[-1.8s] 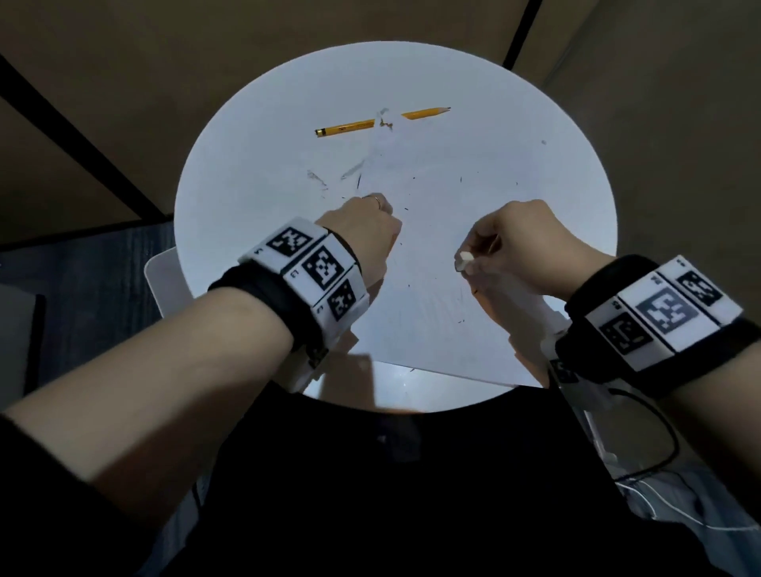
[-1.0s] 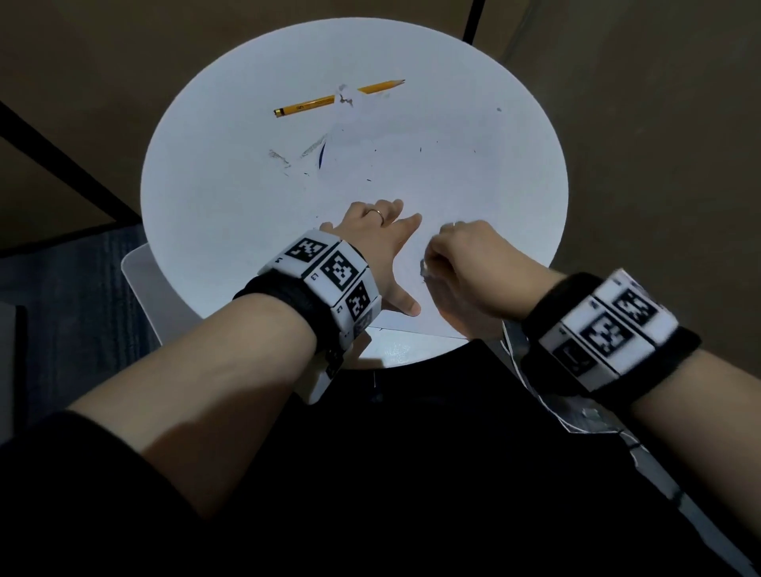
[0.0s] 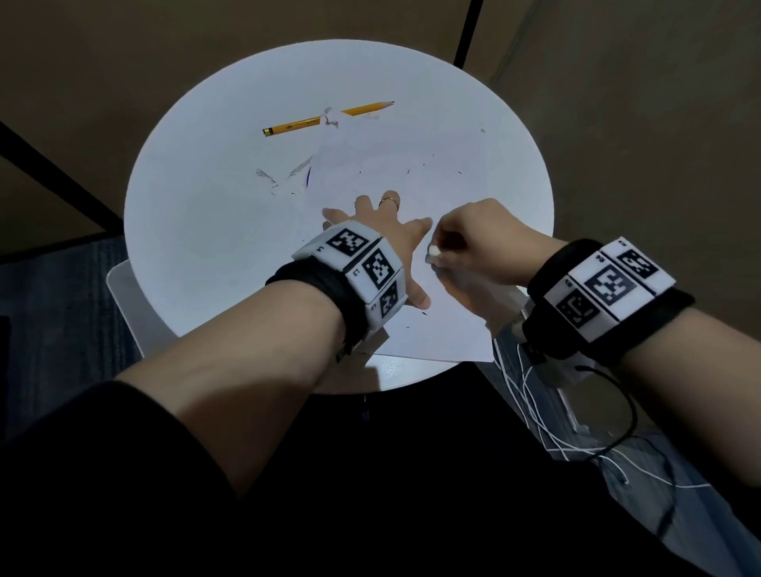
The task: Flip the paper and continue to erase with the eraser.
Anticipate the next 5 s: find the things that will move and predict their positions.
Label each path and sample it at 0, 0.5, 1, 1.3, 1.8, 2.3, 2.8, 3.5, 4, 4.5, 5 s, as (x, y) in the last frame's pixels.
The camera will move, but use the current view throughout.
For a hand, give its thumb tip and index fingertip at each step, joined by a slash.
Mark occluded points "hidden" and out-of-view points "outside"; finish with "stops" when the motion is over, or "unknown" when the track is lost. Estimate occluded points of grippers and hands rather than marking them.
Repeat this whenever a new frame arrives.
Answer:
small white eraser: (433, 252) (440, 255) (466, 198) (456, 211) (463, 210) (456, 199) (441, 236) (437, 245) (451, 289) (452, 272) (481, 212)
left hand: (433, 303)/(425, 225) (426, 303)/(430, 211) (425, 306)/(431, 204) (446, 270)/(435, 207) (442, 280)/(437, 180) (443, 278)/(440, 177) (437, 293)/(440, 188) (439, 288)/(444, 184) (438, 290)/(441, 181) (437, 289)/(441, 181) (438, 289)/(444, 190)
right hand: (426, 250)/(437, 245) (435, 255)/(447, 251) (463, 201)/(475, 202) (450, 211)/(461, 210) (457, 207)/(468, 204) (450, 206)/(462, 199) (436, 243)/(445, 235) (439, 253)/(446, 249) (449, 289)/(455, 286) (450, 280)/(457, 271) (480, 215)/(480, 210)

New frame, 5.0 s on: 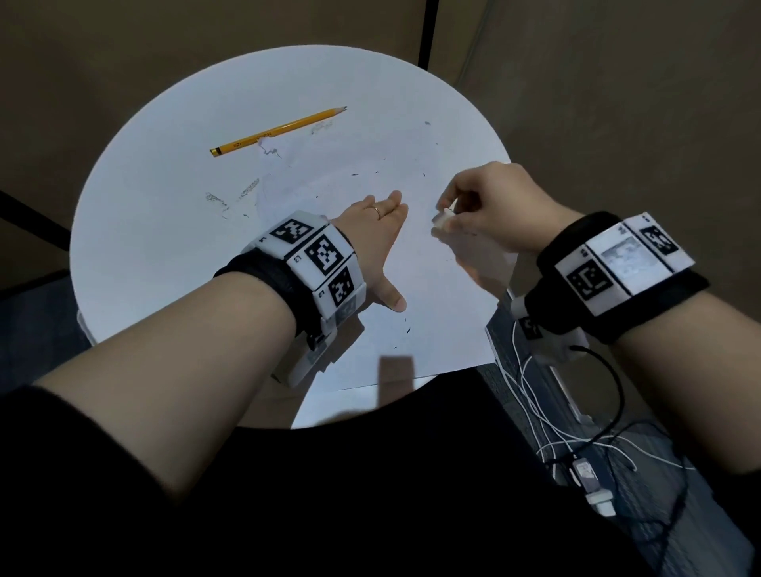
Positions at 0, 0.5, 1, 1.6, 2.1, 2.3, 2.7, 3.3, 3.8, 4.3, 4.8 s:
white sheet of paper: (361, 243) (361, 245) (361, 247) (363, 221) (355, 227) (356, 228) (355, 228) (354, 229) (356, 228) (353, 235) (356, 236)
small white eraser: (441, 218) (448, 280) (441, 278) (414, 265) (337, 265) (341, 298) (336, 302) (366, 326) (355, 321) (332, 296) (329, 314)
left hand: (402, 304)/(402, 197) (437, 328)/(429, 214) (429, 327)/(426, 214) (346, 324)/(324, 236) (334, 334)/(326, 233) (332, 337)/(327, 231) (331, 338)/(325, 231) (337, 330)/(327, 230) (338, 329)/(325, 220) (302, 332)/(298, 222) (304, 332)/(299, 220)
right hand: (439, 221)/(440, 215) (444, 287)/(443, 279) (434, 282)/(437, 279) (416, 255)/(415, 260) (333, 264)/(337, 264) (348, 299)/(348, 304) (343, 290)/(340, 301) (368, 329)/(363, 329) (358, 322)/(356, 322) (331, 287)/(330, 290) (334, 308)/(331, 315)

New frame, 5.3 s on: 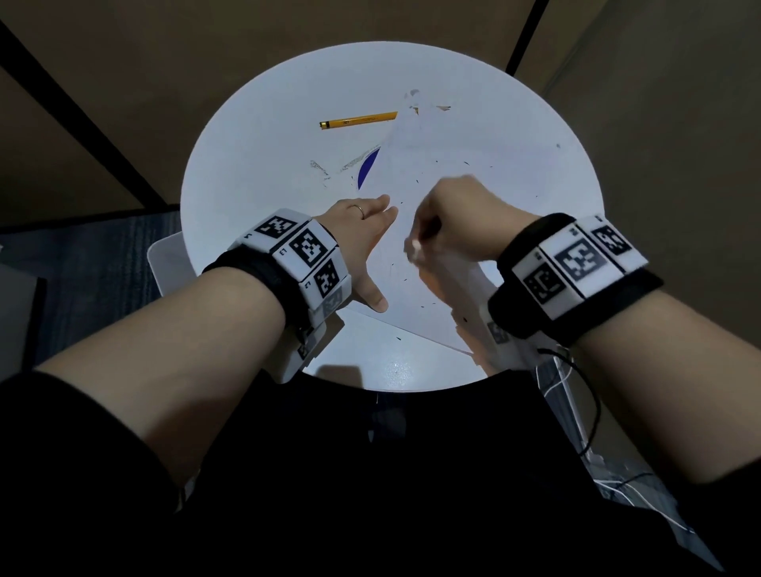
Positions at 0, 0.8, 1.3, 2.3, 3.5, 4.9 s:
small white eraser: (415, 246) (415, 269) (389, 258) (391, 295) (428, 252) (380, 281)
left hand: (384, 305)/(394, 201) (382, 304)/(393, 201) (366, 301)/(382, 208) (365, 311)/(384, 213) (345, 274)/(352, 202) (365, 309)/(392, 205)
right hand: (421, 260)/(418, 262) (420, 271)/(420, 271) (399, 257)/(393, 259) (401, 295)/(398, 299) (424, 254)/(424, 254) (388, 267)/(389, 276)

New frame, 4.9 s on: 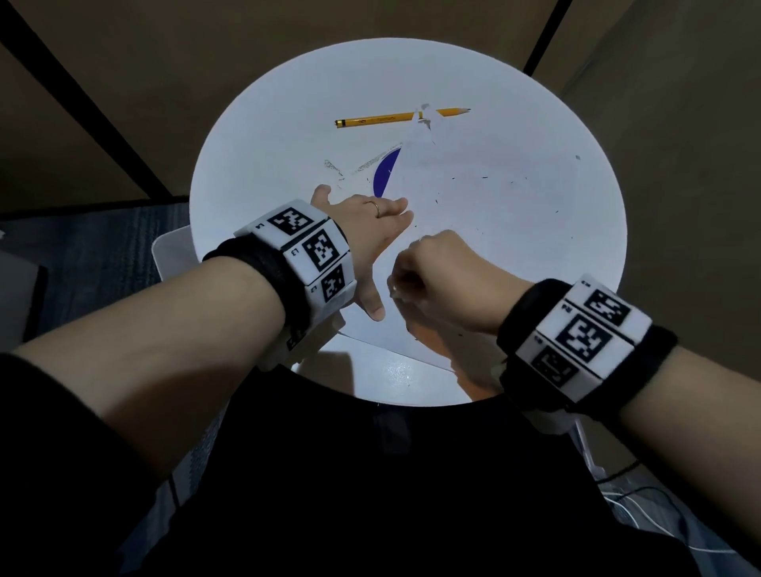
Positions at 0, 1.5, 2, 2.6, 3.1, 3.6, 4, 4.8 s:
white sheet of paper: (458, 236) (452, 239) (462, 316) (477, 257) (474, 257) (475, 257) (474, 256) (467, 245)
small white eraser: (394, 289) (403, 248) (400, 249) (397, 251) (381, 304) (383, 337) (383, 299) (438, 216)
left hand: (377, 317)/(407, 210) (378, 320)/(407, 209) (341, 332)/(371, 226) (364, 327)/(394, 241) (356, 335)/(392, 237) (356, 334)/(391, 236) (327, 325)/(370, 242) (366, 264)/(371, 245)
right hand: (402, 275)/(402, 284) (404, 242)/(406, 241) (390, 291)/(394, 300) (410, 247)/(397, 246) (384, 297)/(386, 304) (376, 335)/(382, 336) (377, 293)/(382, 297) (432, 218)/(432, 221)

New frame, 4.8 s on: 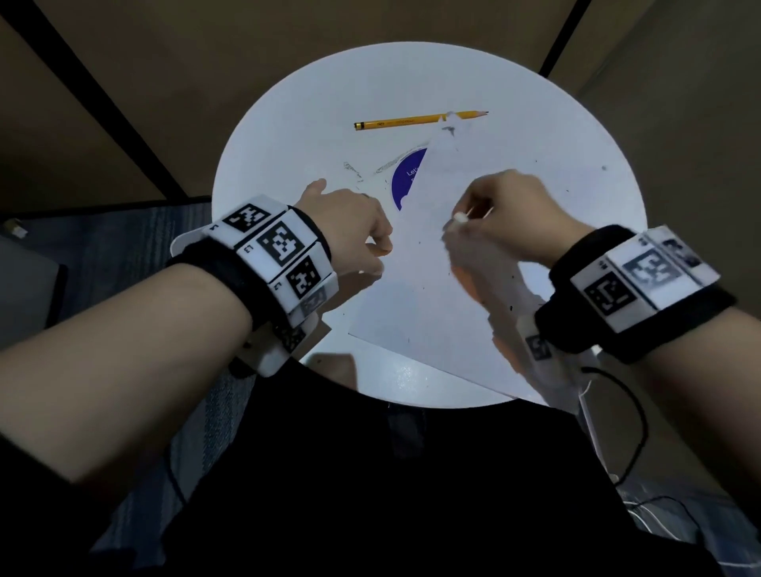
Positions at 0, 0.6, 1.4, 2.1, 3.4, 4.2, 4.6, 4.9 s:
white sheet of paper: (486, 249) (486, 283) (480, 277) (480, 275) (480, 273) (474, 270) stops
small white eraser: (458, 220) (474, 250) (418, 226) (391, 226) (407, 212) (381, 211) stops
left hand: (385, 267)/(390, 248) (406, 240)/(402, 185) (396, 275)/(403, 180) (396, 277)/(402, 192) (380, 259)/(382, 171) (378, 284)/(391, 245) (372, 278)/(391, 249) (372, 271)/(388, 245)
right hand: (452, 221)/(452, 225) (471, 259)/(469, 256) (418, 211)/(426, 213) (395, 220)/(396, 219) (403, 216)/(407, 214) (374, 210)/(380, 204) stops

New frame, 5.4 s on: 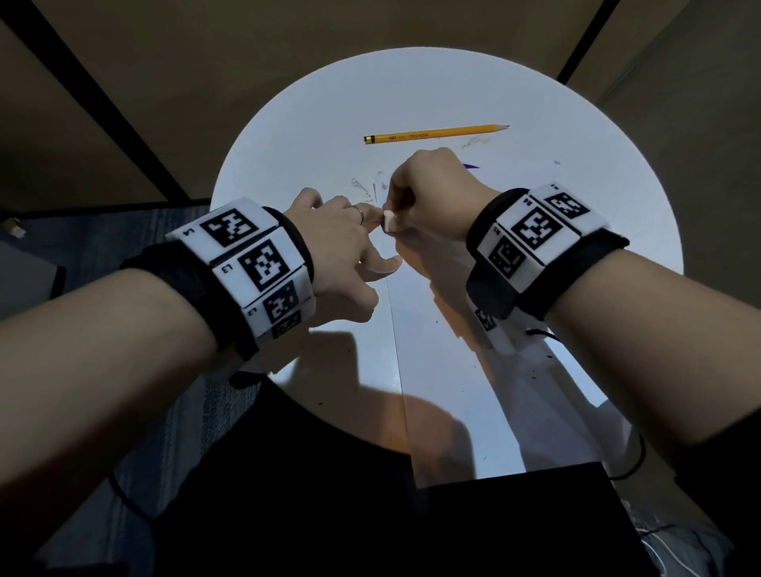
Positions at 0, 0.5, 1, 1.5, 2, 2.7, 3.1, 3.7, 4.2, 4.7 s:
white sheet of paper: (490, 300) (491, 302) (490, 296) (489, 296) (488, 299) (489, 299) (488, 301) (493, 300) (472, 274) (469, 275)
small white eraser: (388, 220) (390, 251) (403, 207) (388, 219) (388, 201) (393, 193) (435, 182) (531, 190) (542, 173) (493, 184)
left hand: (378, 296)/(398, 272) (379, 297)/(384, 284) (383, 294)/(399, 277) (382, 293)/(405, 271) (381, 304)/(396, 276) (375, 306)/(403, 265) (389, 278)/(390, 279) (409, 249)/(402, 172) (453, 243)/(441, 181) (454, 261)/(441, 180)
right hand: (384, 222)/(389, 213) (393, 249)/(392, 242) (395, 212)/(407, 207) (385, 220)/(392, 215) (389, 202)/(395, 206) (389, 195)/(397, 193) (431, 189)/(446, 192) (526, 195)/(534, 192) (540, 171)/(545, 171) (490, 185)/(498, 185)

